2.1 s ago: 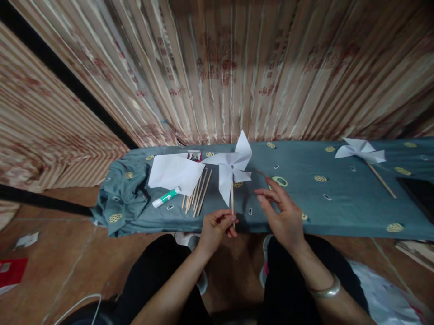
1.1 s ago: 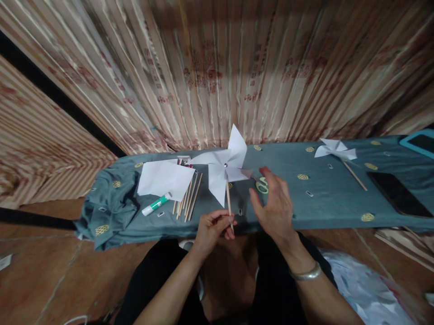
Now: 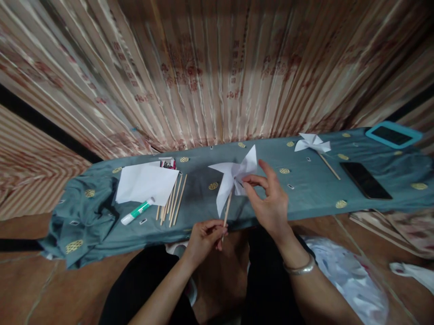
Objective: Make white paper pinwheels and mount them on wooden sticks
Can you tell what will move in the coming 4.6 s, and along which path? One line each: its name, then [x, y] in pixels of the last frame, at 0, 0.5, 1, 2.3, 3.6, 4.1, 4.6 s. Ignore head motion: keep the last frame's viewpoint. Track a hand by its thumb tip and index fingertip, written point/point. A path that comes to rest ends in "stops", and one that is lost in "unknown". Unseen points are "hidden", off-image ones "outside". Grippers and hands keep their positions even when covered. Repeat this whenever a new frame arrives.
white paper pinwheel on a wooden stick: [235, 179] [245, 182] [247, 184] [213, 215] [214, 217] [212, 214] [205, 199]
left hand: [230, 227]/[229, 229] [230, 229]/[232, 234] [224, 229]/[228, 232] [218, 257]/[224, 261] [218, 257]/[225, 261] [218, 257]/[224, 260] [211, 249]/[216, 250]
right hand: [245, 183]/[258, 160] [245, 186]/[254, 165] [247, 189]/[256, 167] [220, 210]/[208, 201] [220, 208]/[211, 206] [214, 209]/[205, 201] [220, 202]/[207, 195]

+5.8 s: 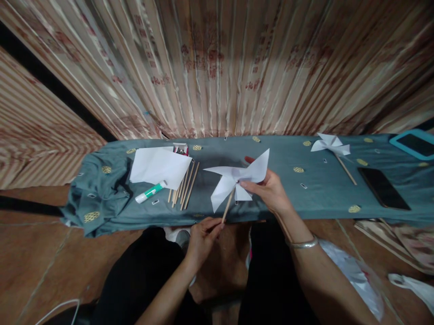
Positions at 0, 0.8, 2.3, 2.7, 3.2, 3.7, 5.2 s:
left hand: [224, 225]/[228, 224] [207, 218]/[211, 217] [231, 233]/[231, 235] [232, 234]/[233, 239] [230, 234]/[231, 236] [226, 234]/[231, 237] [227, 227]/[226, 225]
right hand: [239, 183]/[244, 161] [272, 175]/[279, 159] [243, 185]/[247, 171] [243, 187]/[245, 172] [239, 186]/[244, 173] [237, 187]/[240, 180] [259, 175]/[249, 151]

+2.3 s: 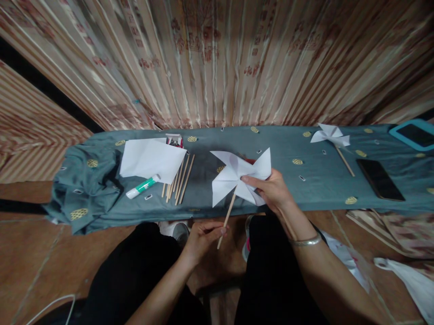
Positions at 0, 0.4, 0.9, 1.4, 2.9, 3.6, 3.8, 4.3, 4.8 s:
white paper pinwheel on a wooden stick: [239, 181] [238, 181] [235, 181] [233, 182] [232, 173] [223, 165] [220, 165] [229, 170] [220, 164]
left hand: [228, 228]/[228, 229] [229, 229]/[230, 234] [226, 229]/[228, 231] [222, 229]/[228, 232] [223, 222]/[222, 220] [220, 218]/[219, 215] [218, 215]/[218, 212] [222, 221]/[221, 219] [218, 214]/[216, 212]
right hand: [241, 179]/[245, 164] [240, 181]/[243, 165] [236, 180]/[241, 166] [234, 181]/[237, 173] [258, 168]/[247, 141] [246, 185]/[246, 153] [236, 188]/[247, 157] [258, 170]/[257, 139] [237, 191]/[243, 158]

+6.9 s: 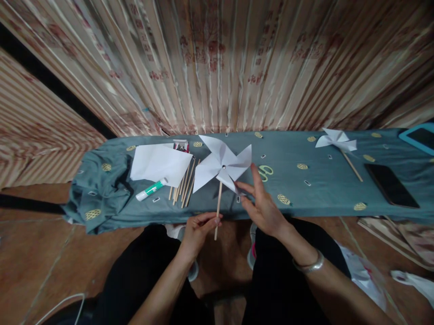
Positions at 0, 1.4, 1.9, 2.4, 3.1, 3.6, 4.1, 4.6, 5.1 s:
white paper pinwheel on a wooden stick: [223, 169] [235, 175] [226, 170] [235, 175] [219, 165] [205, 144] [269, 143] [331, 138] [321, 145]
left hand: [223, 218]/[221, 216] [228, 224]/[225, 223] [223, 219]/[222, 217] [228, 226]/[227, 224] [223, 214]/[221, 212] [230, 198]/[226, 194] [290, 200]/[284, 193] [266, 203]/[256, 187] [250, 195]/[243, 183]
right hand: [244, 197]/[254, 163] [268, 175]/[275, 142] [250, 194]/[254, 163] [264, 176]/[265, 146] [253, 184]/[253, 164] [258, 194]/[252, 181] [288, 210]/[291, 191] [342, 174]/[348, 169] unknown

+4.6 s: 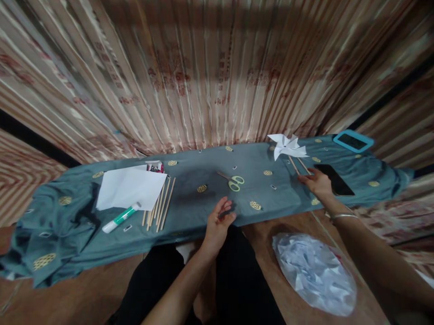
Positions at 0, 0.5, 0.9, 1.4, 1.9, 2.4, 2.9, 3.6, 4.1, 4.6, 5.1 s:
square white paper sheet: [142, 188] [142, 188] [142, 188] [142, 188] [142, 188] [145, 191] [178, 178] [205, 205] stops
left hand: [237, 213]/[229, 199] [221, 209]/[216, 198] [185, 210]/[183, 197] [173, 211]/[173, 208] [160, 212]/[165, 209] [153, 214]/[155, 208] [153, 212]/[155, 208] [186, 212]/[177, 196] [210, 208]/[210, 198] [212, 202]/[214, 200] [194, 199]/[200, 196]

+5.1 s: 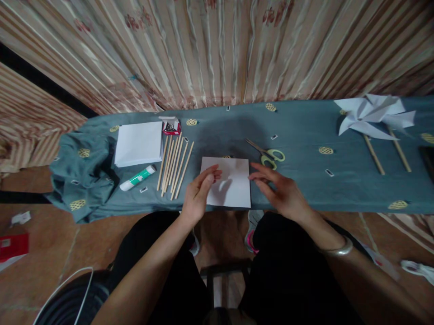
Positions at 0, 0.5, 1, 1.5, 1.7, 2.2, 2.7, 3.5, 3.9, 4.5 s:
square white paper sheet: [227, 181] [225, 182] [217, 177] [212, 176] [211, 175] [211, 175] [211, 175] [210, 175] [211, 175] [215, 174]
left hand: [213, 175]/[221, 169] [223, 210]/[225, 190] [215, 202]/[218, 190] [202, 198]/[207, 182] [204, 199]/[211, 186] [215, 205]/[216, 186] stops
right hand: [254, 184]/[246, 168] [249, 201]/[236, 175] [241, 176]/[242, 154] [223, 165]/[221, 146] [221, 165]/[218, 147] [220, 165]/[218, 149] [220, 166]/[216, 151] [219, 166]/[214, 150] [217, 168]/[214, 151] [235, 165]/[243, 143]

